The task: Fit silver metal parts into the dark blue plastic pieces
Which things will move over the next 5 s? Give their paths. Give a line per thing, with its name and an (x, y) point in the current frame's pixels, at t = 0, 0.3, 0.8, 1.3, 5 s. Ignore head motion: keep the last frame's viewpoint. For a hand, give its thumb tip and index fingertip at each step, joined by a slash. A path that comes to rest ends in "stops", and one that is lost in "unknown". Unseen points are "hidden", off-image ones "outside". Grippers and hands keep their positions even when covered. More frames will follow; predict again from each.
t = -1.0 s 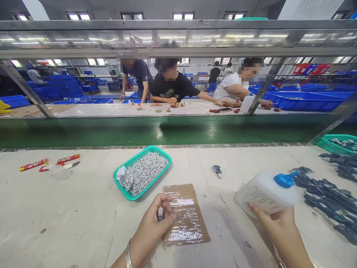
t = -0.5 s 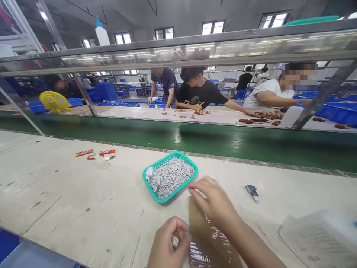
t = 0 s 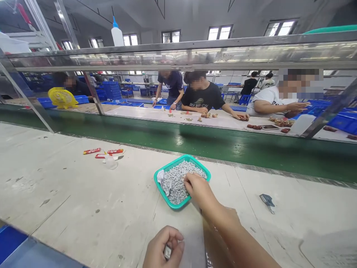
white glue bottle with blue nozzle: (335, 252) (335, 252) (335, 252) (335, 252) outside
dark blue plastic piece with gray tip: (167, 252) (174, 231) (211, 252) outside hidden
small silver metal part: hidden (191, 188) (213, 218) outside hidden
left hand: (185, 239)/(181, 243) (188, 218)/(188, 216) (238, 245)/(234, 259) outside unknown
right hand: (186, 181)/(186, 185) (196, 190)/(192, 191) (253, 264)/(243, 265) outside outside/(355, 251)

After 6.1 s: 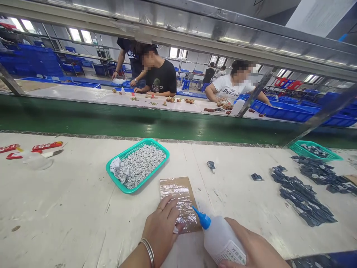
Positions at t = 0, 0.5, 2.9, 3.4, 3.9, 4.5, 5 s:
white glue bottle with blue nozzle: (222, 240) (217, 241) hidden hidden (256, 168) stops
dark blue plastic piece with gray tip: (176, 229) (176, 230) (166, 226) (34, 251) (150, 220) (165, 211) (148, 211)
round red plastic lid: hidden hidden (56, 227) (54, 231) (160, 210) (171, 203) (153, 200)
left hand: (178, 222)/(179, 215) (178, 223)/(179, 215) (167, 217)/(171, 209) (56, 230)/(51, 218) (156, 216)/(160, 201) (170, 207)/(175, 198) (154, 203)/(157, 196)
right hand: (231, 260)/(217, 229) (223, 259)/(217, 236) unknown

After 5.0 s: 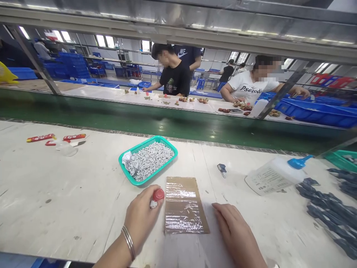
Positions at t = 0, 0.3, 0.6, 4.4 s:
dark blue plastic piece with gray tip: (153, 204) (160, 221) (176, 232) (172, 254)
small silver metal part: hidden hidden (198, 224) (192, 249)
left hand: (159, 197)/(163, 191) (170, 221)/(171, 210) (190, 240)/(190, 228) (184, 261)/(187, 249)
right hand: (219, 213)/(214, 209) (213, 212)/(209, 209) (200, 224)/(198, 220) (195, 243)/(197, 252)

